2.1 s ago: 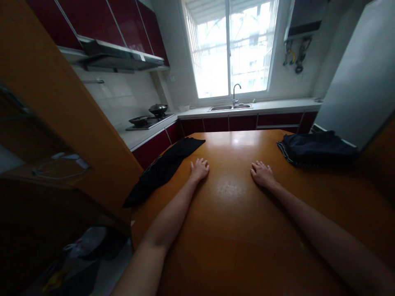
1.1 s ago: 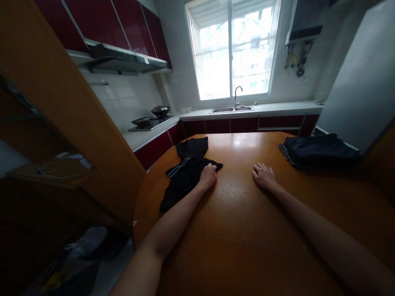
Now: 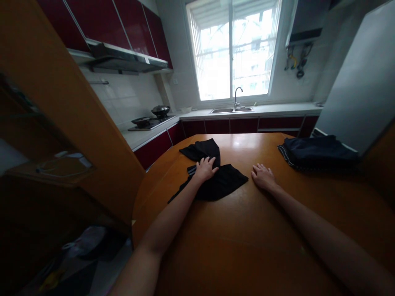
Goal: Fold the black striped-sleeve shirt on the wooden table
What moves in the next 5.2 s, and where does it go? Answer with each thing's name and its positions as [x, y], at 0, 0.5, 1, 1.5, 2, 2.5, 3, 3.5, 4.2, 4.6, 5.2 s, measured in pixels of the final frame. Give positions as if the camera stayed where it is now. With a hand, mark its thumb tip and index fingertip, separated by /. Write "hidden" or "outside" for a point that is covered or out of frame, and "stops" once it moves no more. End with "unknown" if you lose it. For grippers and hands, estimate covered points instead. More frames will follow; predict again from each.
black shirt with striped sleeves: [211, 176] [210, 177] [210, 176] [210, 176] [205, 175] [216, 172] [220, 172] [221, 172] [223, 190] [223, 214] [222, 214]
left hand: [218, 168]/[215, 159] [210, 163]/[208, 157] [204, 163]/[200, 162] [205, 164]/[202, 163] [177, 159]/[177, 159] [179, 160]/[179, 160] [173, 160]/[172, 159] [192, 161]/[194, 157] [204, 180]/[202, 183] [214, 165]/[211, 165] [215, 154]/[215, 155]
right hand: [252, 172]/[253, 167] [252, 172]/[253, 168] [239, 180]/[235, 175] [244, 179]/[238, 177] [253, 173]/[250, 172] [268, 168]/[266, 168] [278, 164]/[276, 163] [262, 169]/[256, 166] [274, 194]/[265, 193] [241, 177]/[239, 178] [224, 179]/[224, 179]

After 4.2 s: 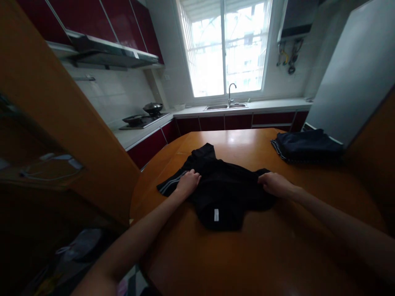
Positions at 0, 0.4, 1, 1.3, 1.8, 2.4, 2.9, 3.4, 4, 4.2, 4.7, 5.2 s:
black shirt with striped sleeves: [220, 185] [220, 208] [219, 210] [220, 189] [229, 180] [224, 191] [220, 206] [221, 202] [221, 191] [221, 193] stops
left hand: [200, 176]/[198, 180] [210, 161]/[207, 162] [210, 151]/[211, 152] [186, 132]/[186, 131] [204, 166]/[207, 163] [189, 205]/[185, 207] [194, 156]/[192, 157] [201, 146]/[200, 150] [194, 139]/[196, 134] [194, 142]/[195, 137] [213, 149]/[211, 146] [210, 146]/[208, 144]
right hand: [268, 187]/[259, 187] [237, 172]/[235, 173] [221, 175]/[220, 175] [247, 136]/[243, 138] [259, 158]/[255, 157] [279, 212]/[288, 221] unknown

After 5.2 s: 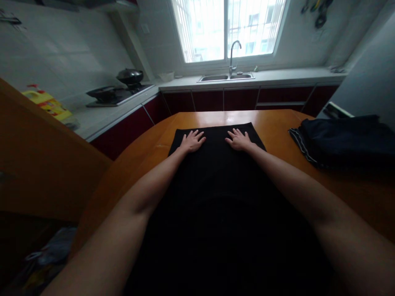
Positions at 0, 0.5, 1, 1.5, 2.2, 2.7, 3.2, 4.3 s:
black shirt with striped sleeves: [220, 201] [223, 201] [224, 199] [222, 199] [225, 212] [229, 212] [233, 217] [233, 217]
left hand: [204, 137]/[201, 132] [196, 183]/[203, 166] outside outside/[218, 289] [173, 240]/[179, 216] [175, 255]/[179, 225] [241, 214]/[241, 192] [223, 154]/[222, 145]
right hand: [228, 138]/[230, 131] [258, 181]/[248, 178] outside outside [302, 207]/[300, 197] [344, 231]/[341, 217] [245, 220]/[242, 194] [244, 151]/[245, 142]

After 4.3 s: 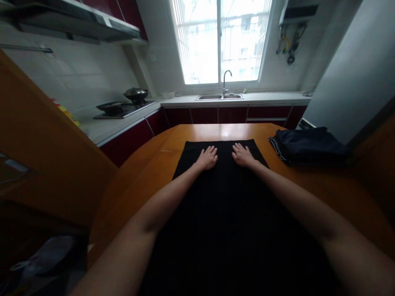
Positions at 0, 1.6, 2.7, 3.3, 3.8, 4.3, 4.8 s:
black shirt with striped sleeves: [225, 210] [225, 204] [226, 198] stops
left hand: [216, 156]/[216, 149] [190, 144]/[190, 141] [209, 167]/[208, 158] [218, 194]/[218, 180] [218, 203]/[222, 189] [225, 212]/[227, 194] [237, 251]/[249, 241]
right hand: [234, 154]/[234, 147] [250, 139]/[249, 142] [234, 161]/[236, 153] [226, 195]/[227, 180] [232, 205]/[232, 187] [260, 192]/[259, 180] [249, 221]/[239, 212]

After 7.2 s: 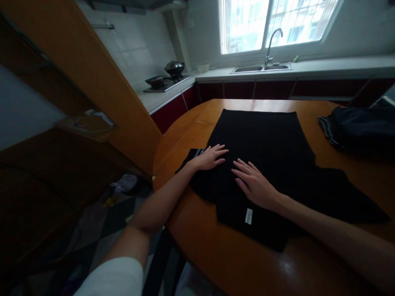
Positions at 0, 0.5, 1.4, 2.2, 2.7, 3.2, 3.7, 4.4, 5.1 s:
left hand: [224, 161]/[228, 151] [197, 189]/[204, 180] [208, 172]/[218, 167] [190, 166]/[184, 160] [190, 163]/[190, 159] [214, 141]/[215, 139] [208, 147]/[208, 150] [211, 148]/[210, 150] [208, 142]/[212, 144]
right hand: [237, 180]/[230, 171] [227, 215]/[222, 214] [230, 200]/[223, 201] [244, 170]/[239, 164] [243, 171]/[239, 167] [241, 176]/[234, 171] [223, 181]/[218, 176] [229, 167]/[223, 169] [231, 164]/[229, 165]

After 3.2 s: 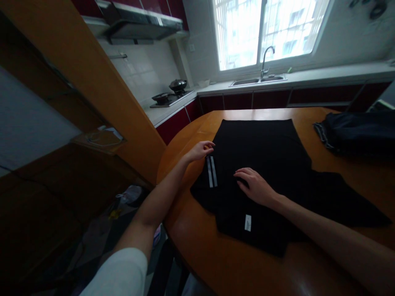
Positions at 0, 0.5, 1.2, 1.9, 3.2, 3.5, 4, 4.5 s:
left hand: [214, 150]/[215, 147] [208, 155]/[209, 158] [211, 156]/[210, 158] [208, 151]/[212, 152] [213, 156]/[211, 156] [212, 156]/[210, 156] [210, 152]/[213, 152] [220, 163]/[222, 152]
right hand: [239, 182]/[233, 178] [222, 187]/[217, 183] [227, 173]/[222, 175] [229, 171]/[227, 172] [204, 200]/[211, 197] [204, 200]/[203, 202] [200, 197]/[204, 202] [226, 169]/[223, 162]

